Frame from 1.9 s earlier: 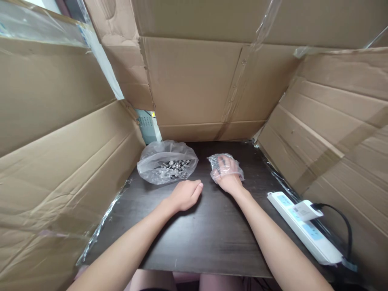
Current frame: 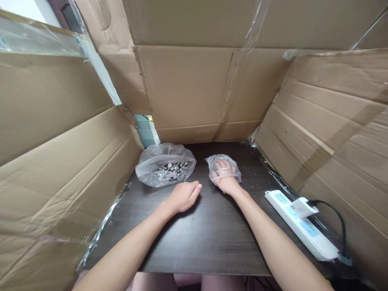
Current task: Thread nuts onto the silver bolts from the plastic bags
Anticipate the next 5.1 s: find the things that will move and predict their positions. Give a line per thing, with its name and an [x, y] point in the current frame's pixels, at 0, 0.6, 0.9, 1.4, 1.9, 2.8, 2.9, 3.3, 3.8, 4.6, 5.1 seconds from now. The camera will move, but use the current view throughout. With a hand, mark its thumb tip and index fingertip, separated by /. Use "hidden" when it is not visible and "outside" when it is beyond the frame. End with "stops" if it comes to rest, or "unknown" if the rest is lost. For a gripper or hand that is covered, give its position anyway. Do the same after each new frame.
silver bolt: hidden hidden hidden [199, 181] [199, 181] [188, 167] [190, 169] [199, 176] [194, 172] [195, 174] [195, 179]
left hand: [201, 185]/[194, 194] [201, 186]/[195, 195] [200, 186]/[196, 195] [199, 183]/[201, 184] [199, 183]/[201, 184] [191, 168]/[191, 171] [194, 170]/[194, 174] [200, 178]/[201, 181] [199, 175]/[200, 175] [198, 177]/[197, 169] [197, 181]/[197, 176]
right hand: [213, 171]/[212, 162] [213, 171]/[213, 162] [217, 170]/[217, 163] [208, 179]/[200, 173] [205, 182]/[197, 180] [222, 176]/[218, 177] [220, 174]/[216, 171] [216, 174]/[213, 172] [215, 176]/[212, 174] [214, 177]/[211, 175] [216, 175]/[216, 176]

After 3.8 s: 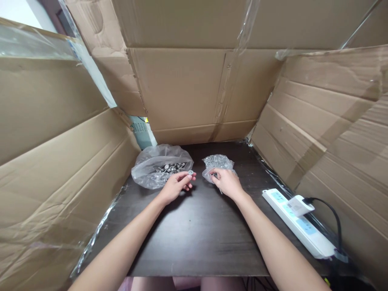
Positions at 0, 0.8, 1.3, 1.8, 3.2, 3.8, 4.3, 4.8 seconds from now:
silver bolt: [190, 173] [192, 174] [193, 179] [193, 184] [193, 183] [193, 184] stops
small silver nut: [215, 175] [212, 175] [215, 174] [197, 182] [196, 183] [196, 184] stops
left hand: [195, 176]/[197, 176] [195, 177]/[194, 169] [194, 181]/[194, 176] [197, 185]/[193, 183] [195, 185]/[194, 184] [195, 186]/[195, 176] [193, 186]/[195, 174] [196, 189]/[199, 179]
right hand: [212, 176]/[209, 174] [211, 177]/[208, 175] [213, 175]/[213, 176] [199, 181]/[198, 181] [196, 185]/[193, 181] [194, 187]/[195, 182] [194, 187]/[195, 183] [196, 180]/[203, 190]

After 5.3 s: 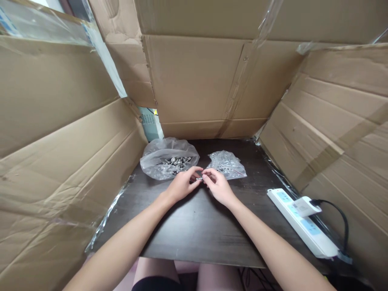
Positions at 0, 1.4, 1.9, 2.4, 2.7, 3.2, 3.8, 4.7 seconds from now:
right hand: [203, 175]/[202, 174] [201, 179]/[200, 175] [202, 176]/[204, 180] [208, 170]/[209, 191] [211, 169]/[212, 187] [205, 178]/[210, 186] [204, 177]/[208, 186] [211, 172]/[206, 173]

